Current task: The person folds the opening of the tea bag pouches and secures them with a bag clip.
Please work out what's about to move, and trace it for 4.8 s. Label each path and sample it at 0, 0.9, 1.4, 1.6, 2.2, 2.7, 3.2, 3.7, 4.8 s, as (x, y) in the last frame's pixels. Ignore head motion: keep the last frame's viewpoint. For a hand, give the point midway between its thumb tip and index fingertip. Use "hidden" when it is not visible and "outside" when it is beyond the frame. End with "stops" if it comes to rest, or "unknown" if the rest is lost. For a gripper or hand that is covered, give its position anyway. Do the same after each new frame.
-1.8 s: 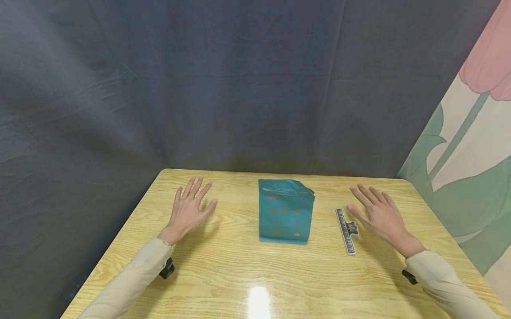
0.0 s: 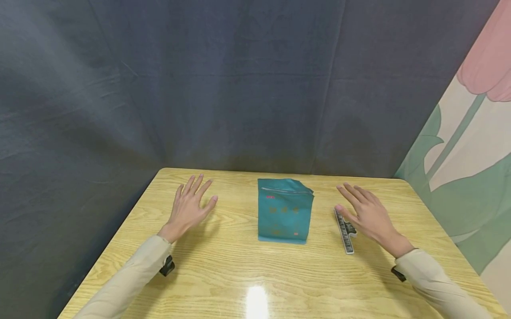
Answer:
right hand: (343, 198) (336, 196) (331, 195) (329, 196) (325, 196) (321, 196) (319, 195) (317, 196) (315, 196)

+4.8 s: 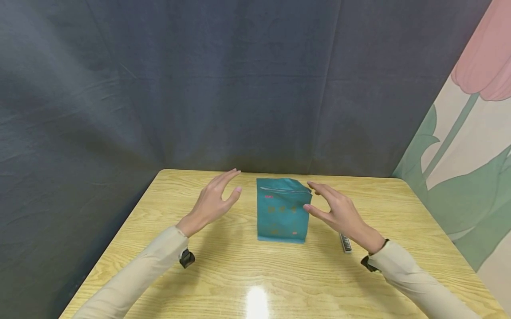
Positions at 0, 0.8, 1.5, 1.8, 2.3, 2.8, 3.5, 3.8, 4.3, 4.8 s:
left hand: (246, 180) (255, 178) (261, 178) (265, 179) (269, 179) (274, 180) (282, 181) (285, 181) (287, 181) (291, 183)

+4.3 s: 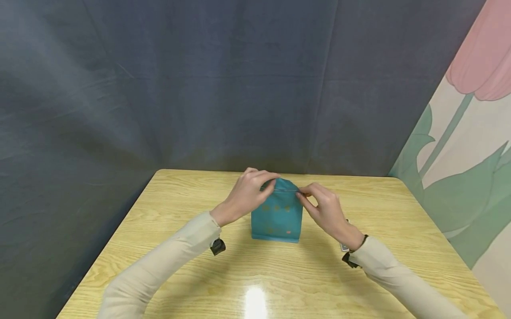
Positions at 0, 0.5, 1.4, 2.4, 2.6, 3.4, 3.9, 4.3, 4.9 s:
left hand: (284, 180) (288, 182) (290, 185) (291, 186) (294, 189) stops

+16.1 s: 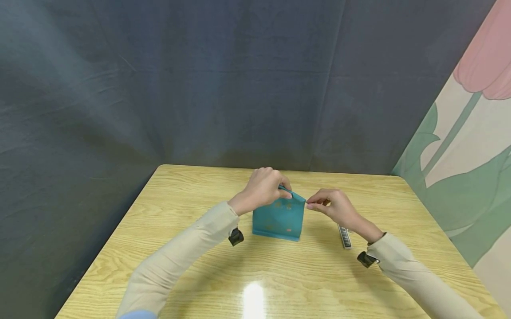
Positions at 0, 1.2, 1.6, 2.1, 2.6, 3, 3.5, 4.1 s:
right hand: (314, 205) (337, 213) (343, 215) (348, 218) (349, 221) (351, 221) stops

